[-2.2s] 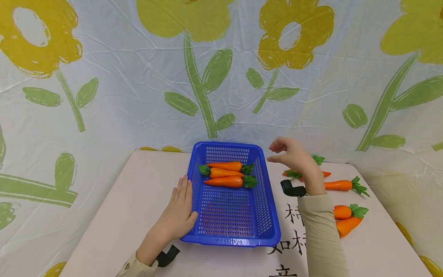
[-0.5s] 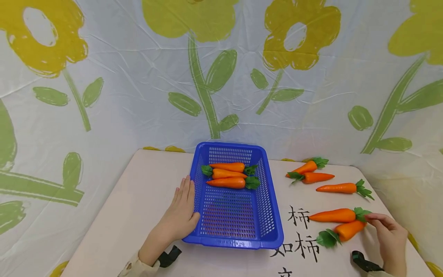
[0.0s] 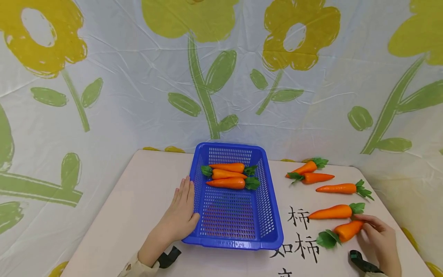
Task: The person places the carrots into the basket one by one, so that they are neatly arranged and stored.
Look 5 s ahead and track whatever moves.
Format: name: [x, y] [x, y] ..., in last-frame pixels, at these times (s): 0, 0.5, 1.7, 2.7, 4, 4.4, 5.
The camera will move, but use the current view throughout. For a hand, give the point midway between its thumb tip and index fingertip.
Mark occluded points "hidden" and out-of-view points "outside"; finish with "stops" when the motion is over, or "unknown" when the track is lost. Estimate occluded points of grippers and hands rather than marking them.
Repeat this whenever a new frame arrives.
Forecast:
orange toy carrot with green leaves: [348, 230] [349, 231] [343, 232] [342, 229] hidden [335, 194] [323, 178]
right hand: [362, 220] [361, 227] [359, 234] [355, 233] unknown

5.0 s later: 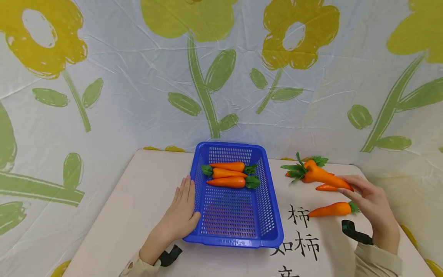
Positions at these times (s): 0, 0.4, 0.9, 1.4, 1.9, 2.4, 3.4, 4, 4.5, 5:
orange toy carrot with green leaves: [323, 176] [315, 164] [294, 151] [264, 142] [234, 147] [227, 166] [226, 186] stops
right hand: [342, 186] [333, 174] [311, 159] [281, 148] [250, 152] [240, 167] [239, 189] [241, 192] [242, 188] [243, 188]

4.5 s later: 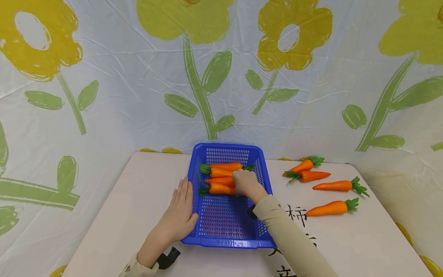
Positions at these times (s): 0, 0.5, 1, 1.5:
right hand: [239, 189] [240, 189] [240, 182] [254, 169]

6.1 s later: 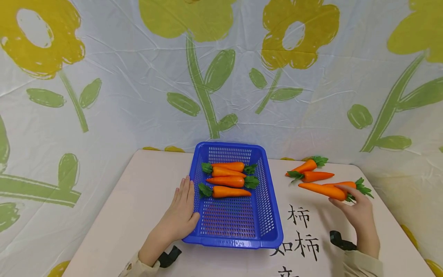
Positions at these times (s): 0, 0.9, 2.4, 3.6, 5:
orange toy carrot with green leaves: hidden [310, 173] [247, 164] [229, 196] [230, 199]

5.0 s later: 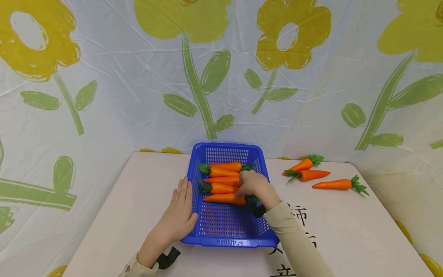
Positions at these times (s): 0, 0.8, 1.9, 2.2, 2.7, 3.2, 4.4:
red-orange toy carrot with green leaves: [313, 175] [313, 175] [313, 175] [313, 175] [312, 175] [311, 177] [304, 179]
right hand: [240, 192] [264, 169] [323, 160] [325, 171] [321, 176] [318, 177] [313, 179]

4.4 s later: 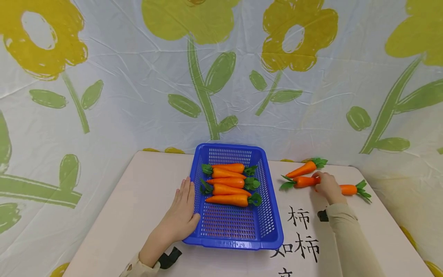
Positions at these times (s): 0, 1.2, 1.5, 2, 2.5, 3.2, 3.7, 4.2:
red-orange toy carrot with green leaves: [307, 182] [305, 152] [298, 146] [281, 139] [254, 146] [229, 177] [226, 197] [224, 202]
right hand: [317, 182] [315, 156] [310, 150] [292, 144] [265, 153] [240, 181] [236, 195] [236, 206]

